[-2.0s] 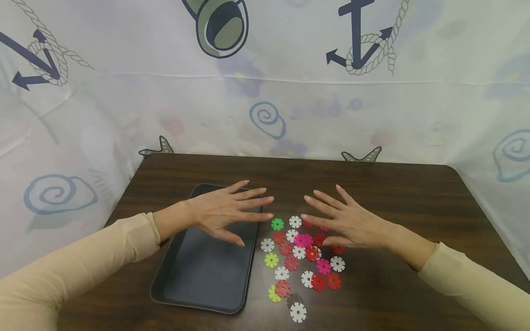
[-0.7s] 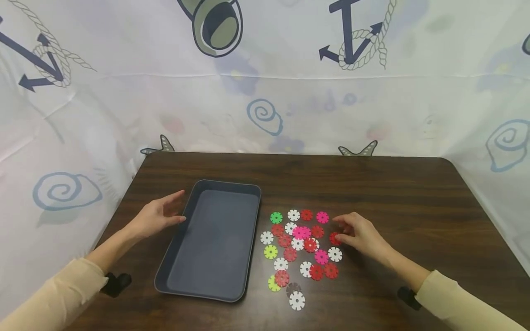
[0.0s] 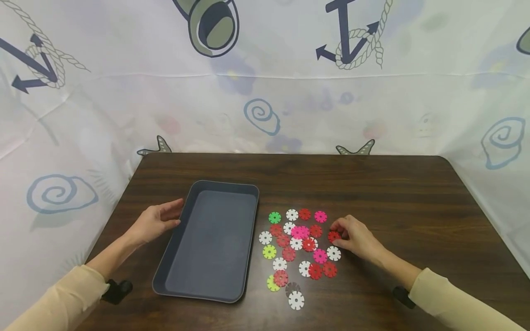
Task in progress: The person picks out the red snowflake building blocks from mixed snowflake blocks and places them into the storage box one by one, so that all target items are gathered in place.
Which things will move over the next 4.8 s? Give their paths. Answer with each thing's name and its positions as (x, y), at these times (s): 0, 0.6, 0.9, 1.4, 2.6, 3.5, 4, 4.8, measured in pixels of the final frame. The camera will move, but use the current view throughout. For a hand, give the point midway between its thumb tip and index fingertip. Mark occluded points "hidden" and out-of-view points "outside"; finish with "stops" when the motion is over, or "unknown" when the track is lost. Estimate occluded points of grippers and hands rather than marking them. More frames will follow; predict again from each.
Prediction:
red snowflake block: (334, 237) (334, 235) (334, 234) (313, 217) (204, 197) (209, 202) stops
right hand: (325, 237) (326, 236) (327, 233) (306, 214) (199, 195) (205, 198) (205, 195) (236, 190)

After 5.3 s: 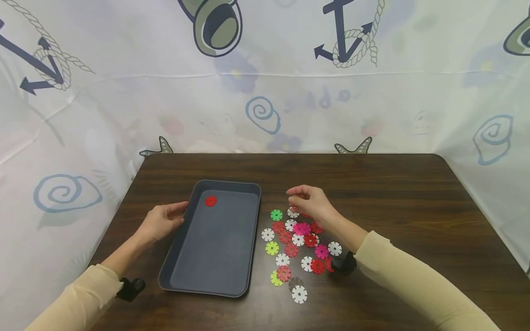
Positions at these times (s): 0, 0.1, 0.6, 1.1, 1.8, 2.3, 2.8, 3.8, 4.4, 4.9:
red snowflake block: (317, 228) (317, 228) (317, 228) (317, 228) (317, 228) (318, 224) (318, 226) (315, 218) (271, 204) (228, 198)
right hand: (282, 197) (289, 199) (312, 209) (316, 216) (313, 222) (311, 224) (311, 225) (309, 215) (266, 201) (224, 196)

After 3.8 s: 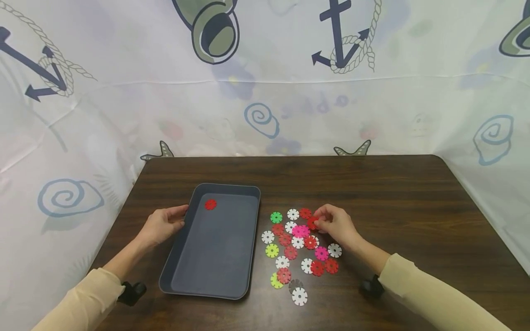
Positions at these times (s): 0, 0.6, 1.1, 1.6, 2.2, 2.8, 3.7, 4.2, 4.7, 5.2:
red snowflake block: (313, 222) (269, 209) (226, 203) (209, 207) (204, 216) stops
right hand: (307, 220) (265, 206) (223, 200) (204, 205) (200, 213) (200, 215) (200, 211) (203, 204) (219, 203) (250, 207)

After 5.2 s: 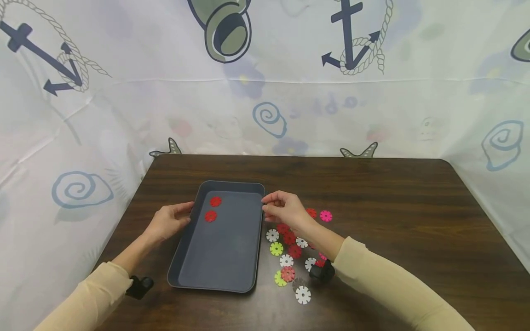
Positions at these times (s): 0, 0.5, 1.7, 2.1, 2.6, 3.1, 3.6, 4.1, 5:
red snowflake block: hidden (335, 267) (335, 267) (335, 267) (334, 266) (335, 266) (334, 266) (335, 264) (329, 253)
right hand: (256, 205) (281, 214) (327, 247) (328, 257) (326, 263) (325, 265) (325, 265) (327, 264) (321, 250)

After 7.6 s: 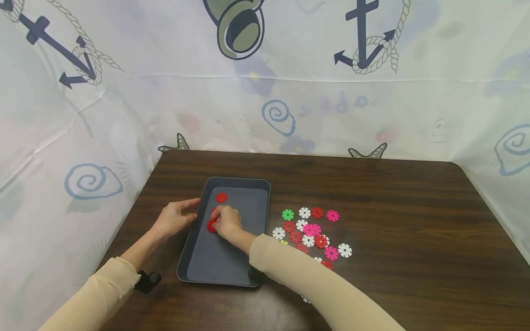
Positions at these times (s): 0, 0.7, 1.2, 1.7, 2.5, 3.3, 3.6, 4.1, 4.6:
right hand: (207, 222) (208, 222) (207, 216) (217, 209) (278, 202) (304, 201) (310, 202) (312, 205) (310, 208)

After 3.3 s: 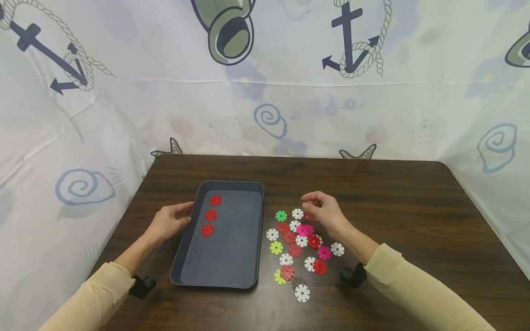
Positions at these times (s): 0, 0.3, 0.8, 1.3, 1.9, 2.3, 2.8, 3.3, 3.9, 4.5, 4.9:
red snowflake block: (310, 214) (310, 214) (310, 214) (310, 214) (310, 212) (310, 212) (311, 211) (310, 210) (310, 210) (307, 209) (282, 205)
right hand: (297, 202) (303, 203) (305, 206) (303, 209) (302, 212) (302, 212) (302, 212) (301, 211) (301, 211) (297, 208) (275, 204)

